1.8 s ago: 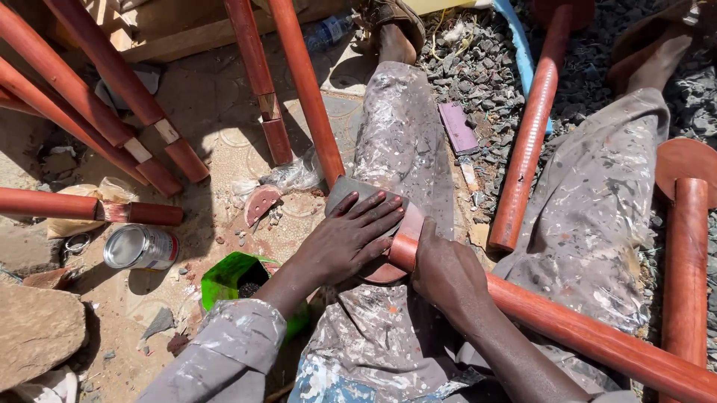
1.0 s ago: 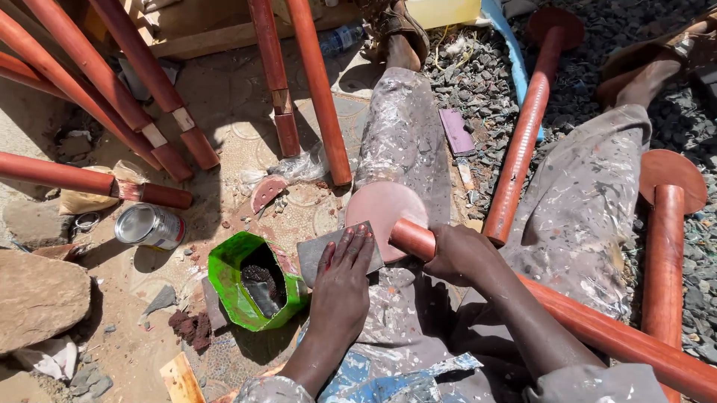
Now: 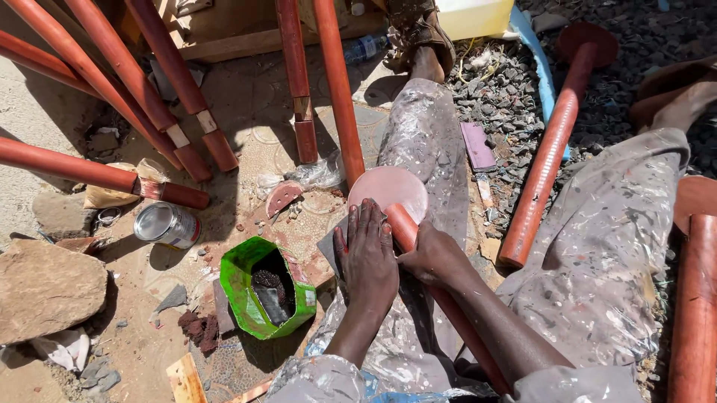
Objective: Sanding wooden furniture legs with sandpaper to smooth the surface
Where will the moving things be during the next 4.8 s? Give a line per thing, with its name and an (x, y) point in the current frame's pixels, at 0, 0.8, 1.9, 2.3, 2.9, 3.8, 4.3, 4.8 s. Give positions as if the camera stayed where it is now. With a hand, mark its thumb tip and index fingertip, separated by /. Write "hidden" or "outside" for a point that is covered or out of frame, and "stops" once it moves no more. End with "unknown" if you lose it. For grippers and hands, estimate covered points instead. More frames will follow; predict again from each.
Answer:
red-brown wooden leg with round disc end: (468, 327) (467, 327) (455, 327) (453, 318) (454, 324) (456, 313) (453, 313) (465, 311)
grey sandpaper sheet: (350, 243) (354, 255) (366, 260) (363, 242) (361, 255) (372, 251) (405, 272) (407, 270)
left hand: (390, 226)/(379, 207) (392, 261)/(391, 226) (395, 286)/(402, 249) (400, 272)/(399, 232) (400, 263)/(390, 232) (401, 276)/(407, 240) (419, 291)/(432, 252) (423, 285)/(430, 246)
right hand: (394, 261)/(419, 242) (408, 281)/(421, 239) (418, 298)/(410, 291) (414, 308)/(416, 297) (408, 309)/(414, 301) (426, 303)/(435, 272) (427, 306)/(431, 309) (441, 312)/(444, 322)

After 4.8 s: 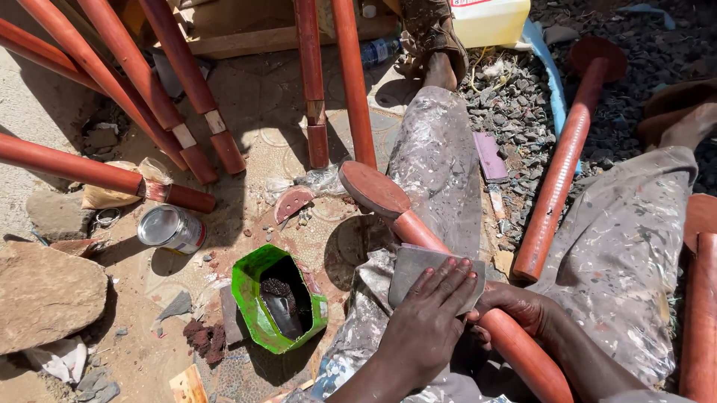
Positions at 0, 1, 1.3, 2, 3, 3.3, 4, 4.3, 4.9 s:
red-brown wooden leg with round disc end: (491, 319) (485, 308) (478, 308) (483, 290) (495, 288) (487, 285) (484, 280) (495, 287) (488, 282)
grey sandpaper sheet: (435, 278) (408, 244) (421, 263) (438, 278) (429, 253) (385, 225) (382, 216) (438, 249) (448, 254)
left hand: (452, 293)/(459, 253) (418, 266)/(436, 231) (445, 283)/(457, 250) (455, 284)/(466, 252) (454, 264)/(460, 237) (433, 248)/(433, 217) (433, 242)/(436, 214) (471, 276)/(479, 244) (469, 268)/(475, 234)
right hand: (466, 320)/(467, 330) (449, 289)/(455, 284) (444, 289)/(447, 284) (465, 303)/(474, 292) (483, 314)/(490, 309) (490, 313)/(495, 316) (497, 318)/(500, 290) (505, 323)/(497, 304) (498, 308)/(503, 292)

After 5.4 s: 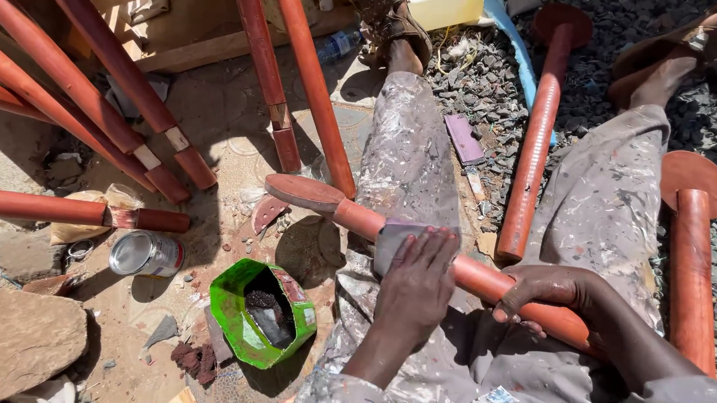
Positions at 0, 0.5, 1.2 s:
grey sandpaper sheet: (412, 249) (332, 210) (487, 266)
left hand: (447, 274)/(452, 239) (375, 226)/(374, 193) (515, 288)/(520, 249)
right hand: (498, 320)/(497, 319) (516, 318)/(517, 294) (554, 313)/(567, 282)

